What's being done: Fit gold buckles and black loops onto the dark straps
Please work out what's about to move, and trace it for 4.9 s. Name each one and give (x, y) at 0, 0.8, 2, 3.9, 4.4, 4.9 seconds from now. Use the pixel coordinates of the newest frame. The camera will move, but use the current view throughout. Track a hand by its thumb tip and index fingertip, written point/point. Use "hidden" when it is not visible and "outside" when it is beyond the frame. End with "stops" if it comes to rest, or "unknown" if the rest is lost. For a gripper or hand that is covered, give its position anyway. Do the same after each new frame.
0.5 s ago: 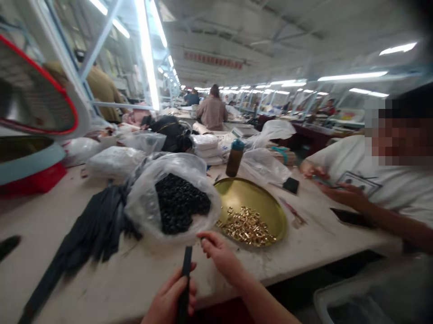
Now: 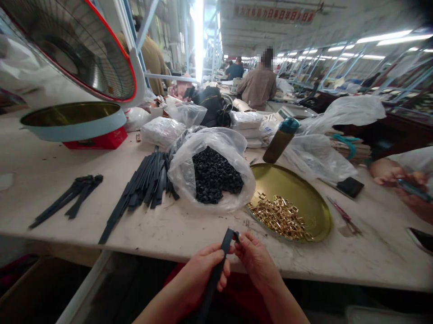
dark strap: (217, 268) (233, 251) (219, 227) (243, 256) (235, 255) (232, 261)
small black loop: (235, 236) (229, 251) hidden hidden hidden hidden
gold buckle: hidden hidden (245, 223) (242, 251) (231, 258) (225, 260)
left hand: (225, 251)/(233, 253) (228, 253)/(230, 251) (224, 230)/(225, 233) unknown
right hand: (239, 236)/(239, 238) (228, 256)/(226, 250) (247, 222)/(247, 224) (244, 254)/(241, 251) (240, 251)/(237, 259) (230, 261)/(233, 261)

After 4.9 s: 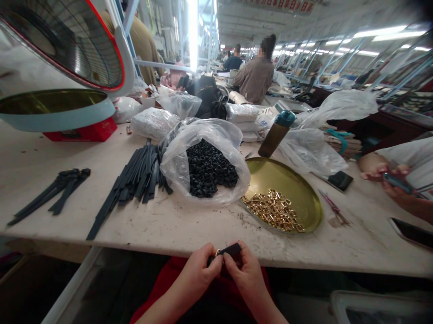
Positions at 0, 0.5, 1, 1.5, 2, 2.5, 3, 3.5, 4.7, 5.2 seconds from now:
dark strap: (225, 253) (220, 231) (203, 239) (204, 255) (196, 250) (199, 243) (198, 241) (199, 235) (198, 244) (199, 229)
gold buckle: (219, 252) (213, 234) (208, 219) (211, 231) (203, 224) (201, 219) stops
small black loop: hidden hidden hidden (225, 219) (226, 192) (229, 181) hidden hidden hidden hidden
left hand: (223, 255)/(217, 266) (219, 233)/(220, 233) (210, 222)/(213, 218) (212, 235)/(217, 226) (204, 229)/(207, 222) (203, 227)/(206, 219) (203, 225)/(206, 219) (202, 224)/(205, 218) (201, 224)/(202, 219) (204, 224)/(200, 218)
right hand: (224, 253)/(226, 253) (229, 217)/(225, 227) (223, 184)/(223, 187) (226, 218)/(226, 222) (229, 192)/(230, 192) (231, 183)/(229, 181) (227, 176)/(224, 174) (211, 169)/(213, 165) (259, 198)/(257, 197) (245, 196)/(245, 197)

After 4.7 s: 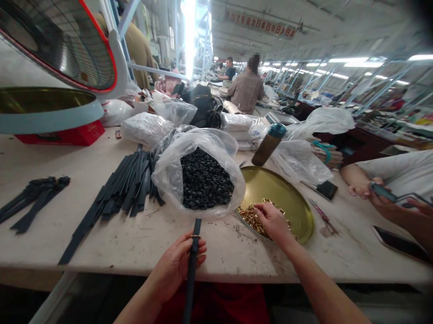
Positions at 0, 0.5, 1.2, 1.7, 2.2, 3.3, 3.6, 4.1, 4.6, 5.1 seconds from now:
dark strap: (193, 265) (194, 247) (220, 259) (208, 289) (193, 256) (209, 241) (205, 267) (214, 234) (215, 245) (212, 267)
gold buckle: (196, 237) (196, 237) (207, 257) (217, 275) hidden hidden hidden hidden hidden (213, 267)
gold buckle: hidden hidden (232, 240) (227, 251) (248, 209) (216, 246) (215, 229) (219, 236) (224, 242) (228, 256)
left hand: (197, 241)/(198, 234) (200, 241)/(195, 234) (227, 260)/(219, 264) (216, 262)/(219, 274) (202, 238)/(202, 242) (213, 236)/(212, 241) (215, 230)/(213, 231) (218, 236)/(218, 238) (217, 245)/(215, 255) (215, 277)/(221, 255)
right hand: (255, 210)/(253, 209) (241, 207)/(241, 208) (236, 245)/(239, 248) (230, 253)/(232, 253) (249, 206)/(251, 207) (217, 230)/(215, 229) (221, 227)/(220, 223) (220, 238)/(218, 234) (227, 241)/(226, 242) (226, 257)/(223, 253)

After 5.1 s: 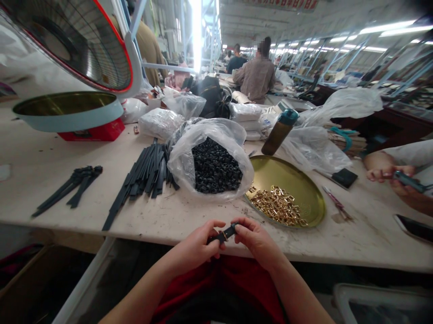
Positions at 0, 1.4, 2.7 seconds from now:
dark strap: (222, 236) (227, 246) (227, 254)
left hand: (224, 242)/(229, 228) (229, 254)/(231, 249) (225, 260)/(225, 271)
right hand: (234, 228)/(231, 226) (234, 242)/(234, 240) (236, 257)/(233, 258)

